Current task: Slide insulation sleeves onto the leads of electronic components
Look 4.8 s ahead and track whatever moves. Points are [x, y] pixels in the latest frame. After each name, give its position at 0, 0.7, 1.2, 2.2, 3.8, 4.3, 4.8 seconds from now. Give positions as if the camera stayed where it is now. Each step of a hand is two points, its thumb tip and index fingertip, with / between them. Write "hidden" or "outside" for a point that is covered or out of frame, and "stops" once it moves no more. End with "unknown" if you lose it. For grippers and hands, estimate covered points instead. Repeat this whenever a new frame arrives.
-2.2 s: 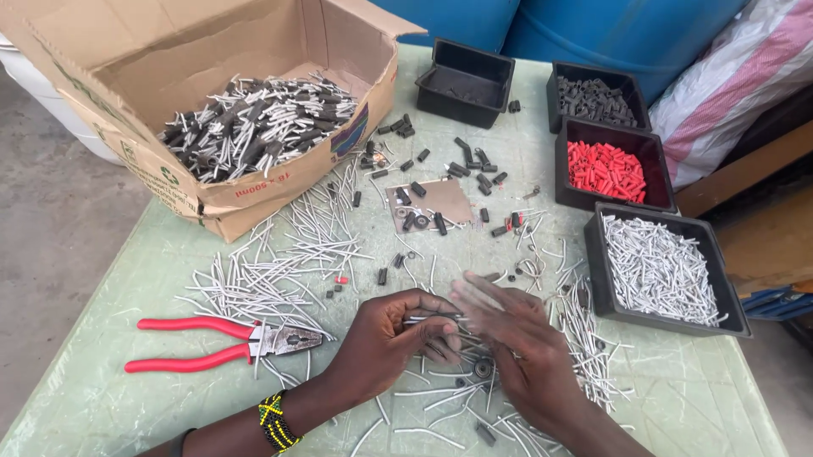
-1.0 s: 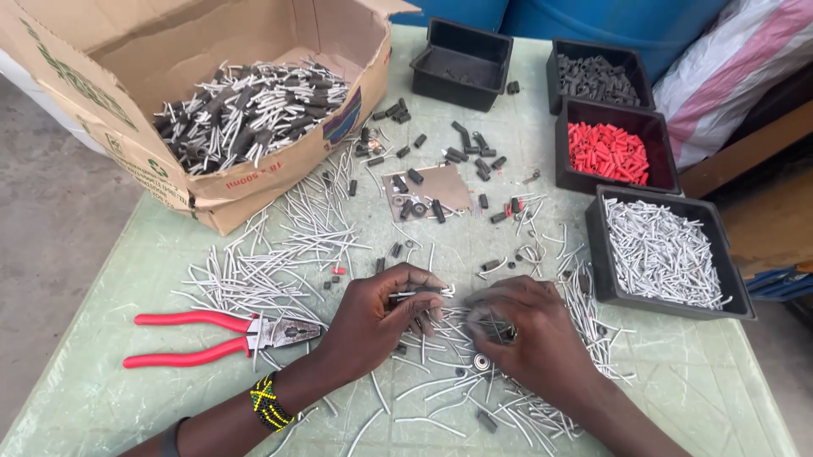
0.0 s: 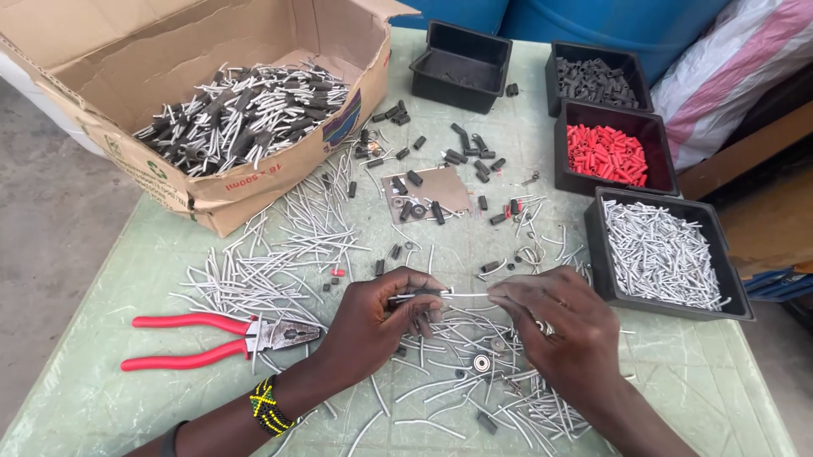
black sleeve with white wire leads: [412, 297] [428, 302] [430, 300] hidden hidden hidden hidden
black insulation sleeve: [379, 268] [379, 268] [379, 268] [379, 268] [394, 254] stops
left hand: [434, 299]/[441, 295] [442, 305]/[451, 304] [444, 308]/[452, 310] [310, 192]/[347, 169] [369, 264]/[390, 249] stops
right hand: [496, 296]/[493, 295] [483, 321]/[464, 304] [479, 322]/[465, 311] [452, 349]/[444, 326] outside/[771, 437] unknown

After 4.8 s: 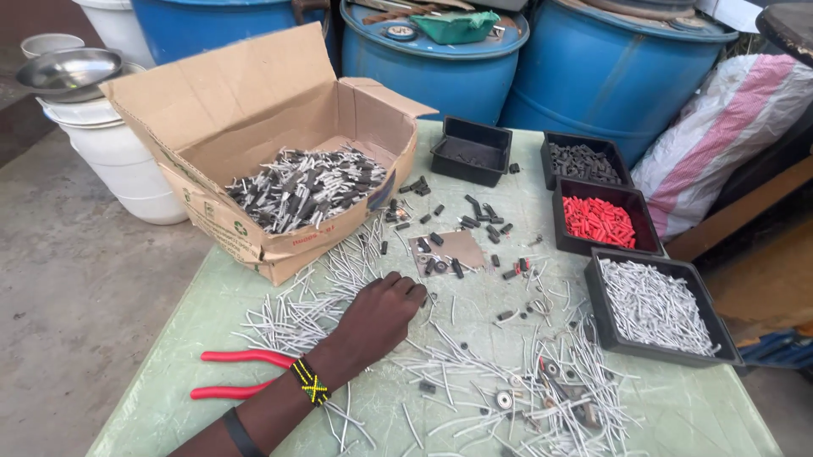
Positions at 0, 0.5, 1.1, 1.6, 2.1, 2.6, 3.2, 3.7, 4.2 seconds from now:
black insulation sleeve: [423, 301] hidden hidden hidden hidden hidden [489, 318] [494, 325] [489, 342]
small bunch of white wires: hidden hidden hidden hidden hidden [543, 320] [532, 325] [535, 324] [520, 343]
left hand: [398, 307]/[417, 296] [405, 320]/[427, 321] [485, 319]/[492, 309] [430, 339]/[440, 340] [448, 342]/[456, 337] [447, 316]/[468, 292] [492, 331]/[490, 317] [501, 342]/[492, 319] [505, 356]/[500, 344]

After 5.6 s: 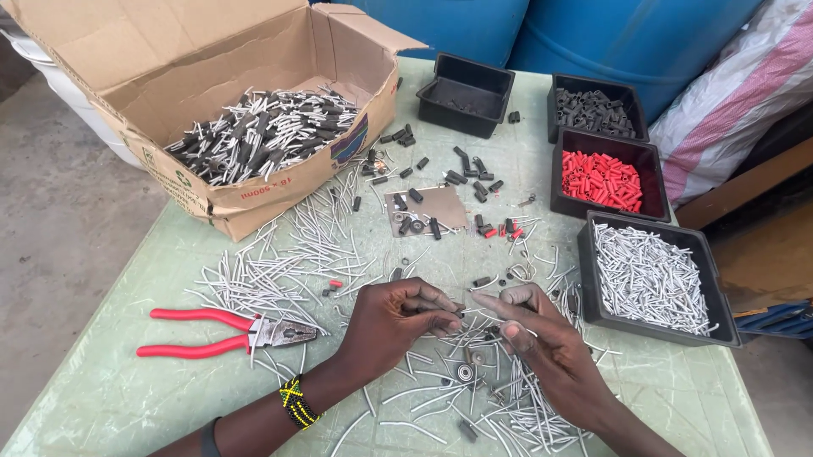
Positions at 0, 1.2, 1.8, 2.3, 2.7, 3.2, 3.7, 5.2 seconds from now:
black insulation sleeve: [447, 314] [448, 313] [431, 292] [437, 296] [442, 306] [448, 319] [440, 307] [448, 315]
small bunch of white wires: [467, 311] [468, 317] [455, 295] [461, 302] [469, 310] [468, 324] [463, 310] [466, 320]
left hand: [455, 316]/[455, 308] [460, 322]/[453, 312] [439, 296]/[433, 290] [444, 305]/[437, 297] [455, 318]/[448, 309] [462, 326]/[449, 315] [452, 311]/[439, 301] [460, 327]/[443, 313]
right hand: [509, 327]/[482, 292] [494, 319]/[488, 301] [477, 343]/[472, 325] [483, 337]/[484, 319] [496, 319]/[495, 307] [482, 340]/[475, 325] [477, 355]/[474, 332] [480, 348]/[475, 322]

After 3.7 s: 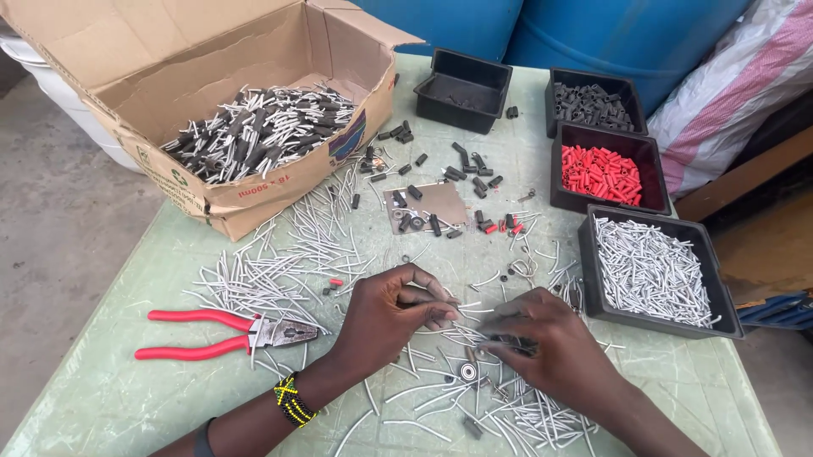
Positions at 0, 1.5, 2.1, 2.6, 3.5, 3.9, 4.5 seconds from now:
black insulation sleeve: [445, 305] [453, 313] [461, 325] [329, 103] hidden hidden hidden
black insulation sleeve: [414, 192] [414, 192] [414, 192] [414, 192] [422, 257] [425, 291] [447, 299]
small bunch of white wires: [467, 307] [471, 317] [474, 325] hidden hidden hidden hidden
left hand: [456, 309]/[444, 299] [466, 325]/[448, 311] [476, 336]/[454, 316] [350, 115]/[346, 107] [401, 189]/[412, 184] [425, 298]/[426, 290] [447, 315]/[455, 300]
right hand: [482, 353]/[479, 329] [486, 346]/[481, 319] [486, 337]/[479, 330] [491, 356]/[477, 312] [496, 326]/[487, 316] [487, 341]/[474, 324] [482, 319]/[476, 308]

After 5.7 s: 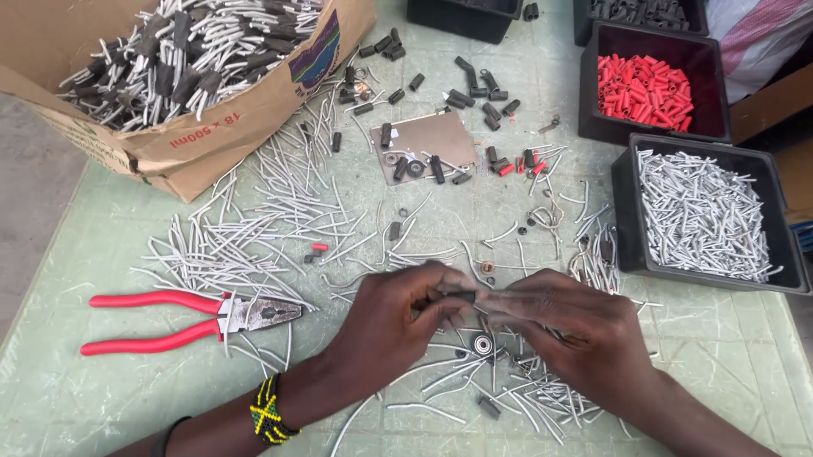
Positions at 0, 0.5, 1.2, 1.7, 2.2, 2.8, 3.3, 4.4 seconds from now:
black insulation sleeve: [462, 296] [453, 293] [461, 297] [463, 297] [460, 309] [435, 266] [448, 280] [460, 297]
small bunch of white wires: [483, 298] [491, 292] [488, 297] [490, 297] [479, 279] [468, 257] [482, 278] [490, 295]
left hand: [466, 307]/[473, 292] [453, 292]/[466, 285] [455, 299]/[472, 290] [470, 303]/[473, 292] [470, 308]/[478, 300] [444, 275]/[448, 263] [452, 284]/[460, 273] [464, 298]/[472, 290]
right hand: [503, 320]/[489, 304] [506, 305]/[504, 256] [532, 300]/[536, 285] [530, 295]/[533, 278] [501, 312]/[486, 320] [475, 304]/[470, 286] [507, 295]/[509, 281] [521, 289]/[517, 283]

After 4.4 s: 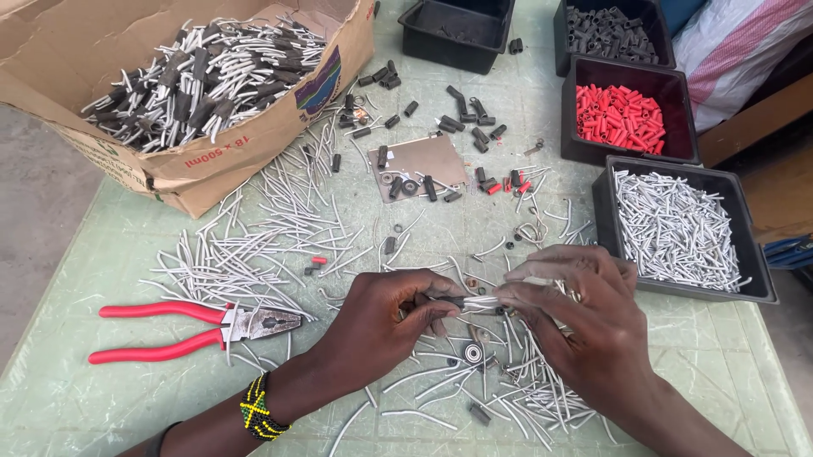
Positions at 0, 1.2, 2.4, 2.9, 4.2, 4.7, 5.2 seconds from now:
black insulation sleeve: [382, 156] [382, 156] [382, 156] [382, 156] [383, 241] [398, 274] [414, 283]
small bunch of white wires: hidden hidden hidden hidden hidden [436, 294] [455, 294]
left hand: [456, 307]/[463, 300] [460, 316]/[462, 311] [455, 313]/[465, 311] [270, 5]/outside [380, 250]/[381, 238] [394, 282]/[398, 270] [403, 291]/[410, 277]
right hand: [508, 297]/[504, 291] [493, 318]/[473, 303] [475, 336]/[474, 318] [511, 346]/[499, 306] [407, 309]/[407, 258] [444, 307]/[443, 280] [468, 299]/[460, 282]

